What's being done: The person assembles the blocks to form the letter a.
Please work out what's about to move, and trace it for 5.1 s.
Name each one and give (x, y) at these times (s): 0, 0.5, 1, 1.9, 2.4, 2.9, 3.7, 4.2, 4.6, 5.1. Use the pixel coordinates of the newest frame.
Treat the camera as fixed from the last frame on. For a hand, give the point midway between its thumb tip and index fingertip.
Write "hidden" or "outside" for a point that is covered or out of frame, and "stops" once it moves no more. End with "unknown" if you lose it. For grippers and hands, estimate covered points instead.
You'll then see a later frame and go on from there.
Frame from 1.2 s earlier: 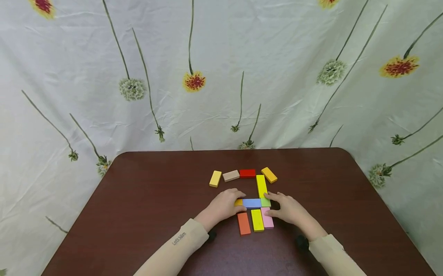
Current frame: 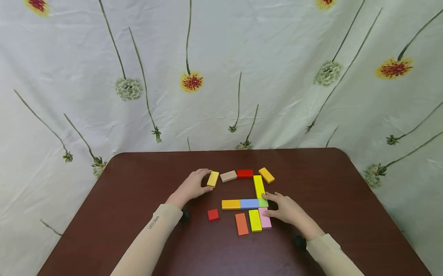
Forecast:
pale yellow rectangular block: (213, 179) (213, 181) (212, 193) (216, 219) stops
small red square block: (213, 215) (213, 215) (213, 215) (215, 238) stops
left hand: (203, 180) (205, 180) (205, 193) (207, 219) (209, 220) (209, 219) (212, 211) (212, 211) unknown

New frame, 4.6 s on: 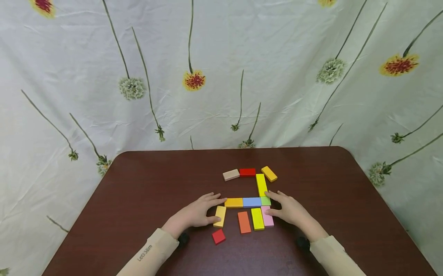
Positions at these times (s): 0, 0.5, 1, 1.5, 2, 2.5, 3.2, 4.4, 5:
coral orange rectangular block: (244, 222) (244, 222) (243, 222) (237, 228) (230, 236) stops
right hand: (257, 202) (252, 200) (233, 219) (225, 230) (219, 239) (218, 238) (223, 227) (244, 220) (242, 228)

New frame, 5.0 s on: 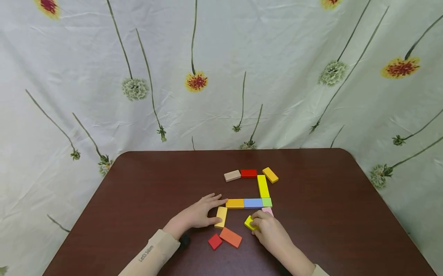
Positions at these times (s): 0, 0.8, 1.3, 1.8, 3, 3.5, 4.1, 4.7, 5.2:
bright yellow rectangular block: (253, 225) (255, 241) stops
right hand: (243, 229) (244, 245) (242, 246) (242, 245) (258, 221) (259, 220) (258, 221) (227, 231) (204, 244)

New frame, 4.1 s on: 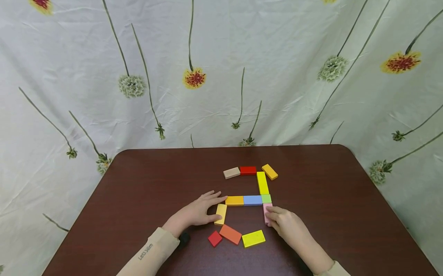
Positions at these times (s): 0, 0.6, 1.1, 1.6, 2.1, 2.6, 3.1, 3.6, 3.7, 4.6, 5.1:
small red square block: (215, 238) (215, 238) (215, 239) (216, 245) (237, 225) (258, 217) (269, 223) (272, 231) (272, 231) (267, 229) (267, 229)
right hand: (257, 218) (227, 229) (204, 242) (204, 245) (224, 225) (246, 217) (257, 223) (262, 234) (261, 235) (257, 233) (257, 233)

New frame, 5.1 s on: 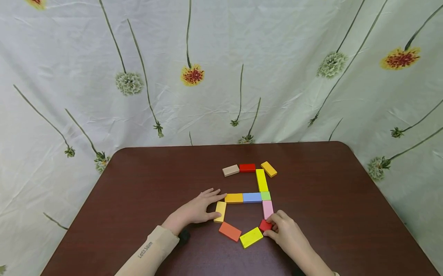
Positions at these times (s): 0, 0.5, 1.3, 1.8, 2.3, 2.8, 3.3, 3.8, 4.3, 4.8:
right hand: (256, 230) (256, 230) (223, 235) (223, 235) (220, 236) (219, 236) (230, 237) (239, 237) (238, 236) (253, 224)

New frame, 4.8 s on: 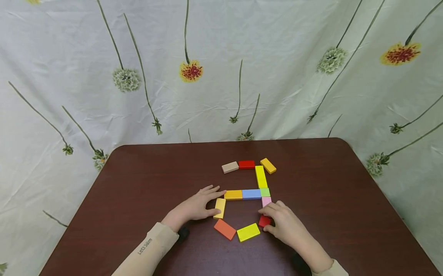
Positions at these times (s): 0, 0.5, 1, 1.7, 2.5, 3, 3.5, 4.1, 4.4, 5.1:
right hand: (252, 221) (251, 224) (250, 224) (249, 224) (241, 230) (236, 228) (217, 232) (220, 232) (220, 232) (225, 227)

